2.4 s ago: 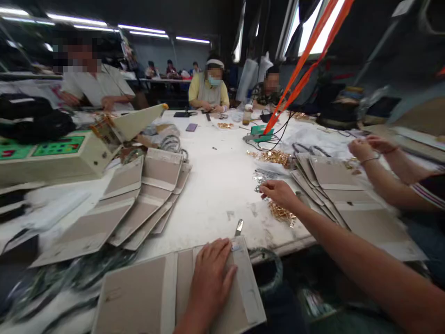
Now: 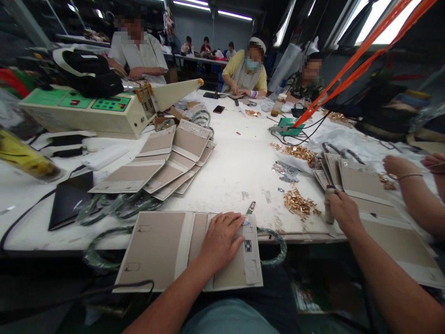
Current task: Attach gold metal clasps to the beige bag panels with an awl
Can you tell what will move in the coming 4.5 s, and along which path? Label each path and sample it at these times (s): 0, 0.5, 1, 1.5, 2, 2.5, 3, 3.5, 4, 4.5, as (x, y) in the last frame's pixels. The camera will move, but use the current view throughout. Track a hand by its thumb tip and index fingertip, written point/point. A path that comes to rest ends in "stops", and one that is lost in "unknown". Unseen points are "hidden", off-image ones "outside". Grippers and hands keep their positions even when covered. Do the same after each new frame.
awl with wrapped handle: (330, 204) (273, 214) (264, 215) (257, 211) (244, 211) (238, 213) (257, 212) (266, 213) (260, 212) (270, 227)
left hand: (241, 238)/(246, 219) (243, 237)/(247, 219) (243, 236)/(247, 219) (242, 238)/(246, 221) (243, 240)/(244, 224) (241, 239)/(243, 221) (244, 240)/(244, 221) (244, 239)/(244, 219) (251, 299)/(251, 244) (240, 282)/(251, 244)
right hand: (330, 195)/(326, 192) (280, 192)/(279, 205) (274, 195)/(271, 208) (248, 202)/(252, 218) (234, 205)/(242, 219) (228, 210)/(238, 222) (248, 203)/(252, 218) (257, 201)/(259, 216) (250, 200)/(252, 215) (272, 201)/(269, 216)

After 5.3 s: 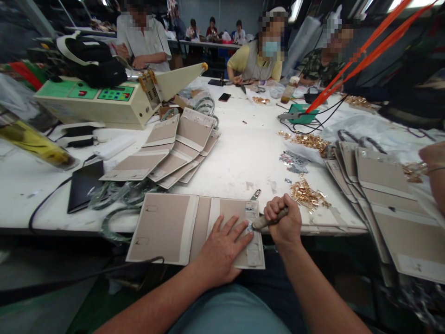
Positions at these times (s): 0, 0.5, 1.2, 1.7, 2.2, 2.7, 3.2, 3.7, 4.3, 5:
beige and green bag panel with handles: (199, 231) (197, 228) (196, 232) (197, 231) (198, 232) (198, 230) (197, 233) (180, 235) (189, 240) (196, 246)
awl with wrapped handle: (268, 219) (264, 218) (257, 219) (241, 210) (247, 213) (265, 216) (266, 218) (315, 259) (270, 236) (277, 239)
left hand: (241, 267)/(254, 235) (241, 269)/(254, 236) (241, 271)/(252, 237) (241, 270)/(250, 238) (241, 271)/(250, 238) (241, 270)/(251, 238) (239, 272)/(251, 239) (201, 221)/(211, 205) (165, 216)/(187, 206) (165, 221)/(192, 219)
right hand: (285, 194)/(282, 209) (275, 194)/(275, 209) (252, 199)/(255, 218) (226, 203)/(237, 219) (232, 206)/(242, 224) (259, 204)/(263, 222) (255, 206)/(258, 226) (291, 247)/(283, 267) (244, 227)/(238, 195) (258, 221)/(253, 193)

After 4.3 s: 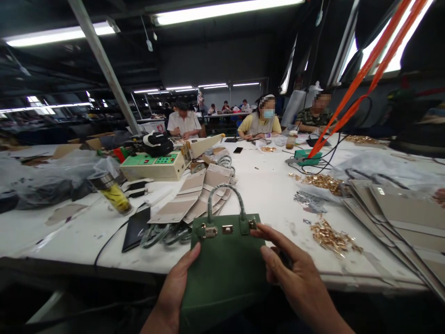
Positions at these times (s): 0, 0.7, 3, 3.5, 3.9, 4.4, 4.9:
beige and green bag panel with handles: (224, 264) (229, 271) (318, 279) (301, 294) (308, 293) (318, 290) (327, 285)
awl with wrapped handle: (284, 259) (291, 264) hidden hidden hidden (293, 221) (287, 258)
small silver backing plate: hidden hidden (272, 236) (258, 276) (257, 274) (268, 272) (270, 273)
left hand: (206, 245)/(219, 240) (204, 252)/(224, 250) (229, 237)/(216, 205) (255, 284)/(258, 271) (257, 277)/(259, 276) (269, 275)/(269, 278) (273, 272)/(275, 279)
right hand: (263, 249)/(257, 227) (272, 246)/(268, 227) (328, 221)/(319, 206) (267, 250)/(259, 243) (263, 250)/(257, 241) (279, 218)/(276, 217) (290, 234)/(294, 251)

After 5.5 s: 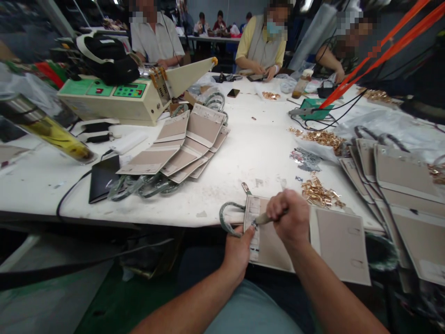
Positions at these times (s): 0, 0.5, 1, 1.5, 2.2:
beige and green bag panel with handles: (306, 238) (303, 245) (301, 245) (307, 250) (304, 245)
awl with wrapped handle: (268, 217) (258, 219) (255, 208) (269, 223) (262, 203)
left hand: (257, 227)/(258, 229) (255, 231)/(258, 232) (254, 234)/(257, 235) (254, 235)/(257, 236) (233, 228)/(233, 209)
right hand: (288, 191)/(288, 209) (249, 196)/(256, 217) (237, 199)/(249, 221) (264, 193)/(268, 215) (258, 205)/(256, 205)

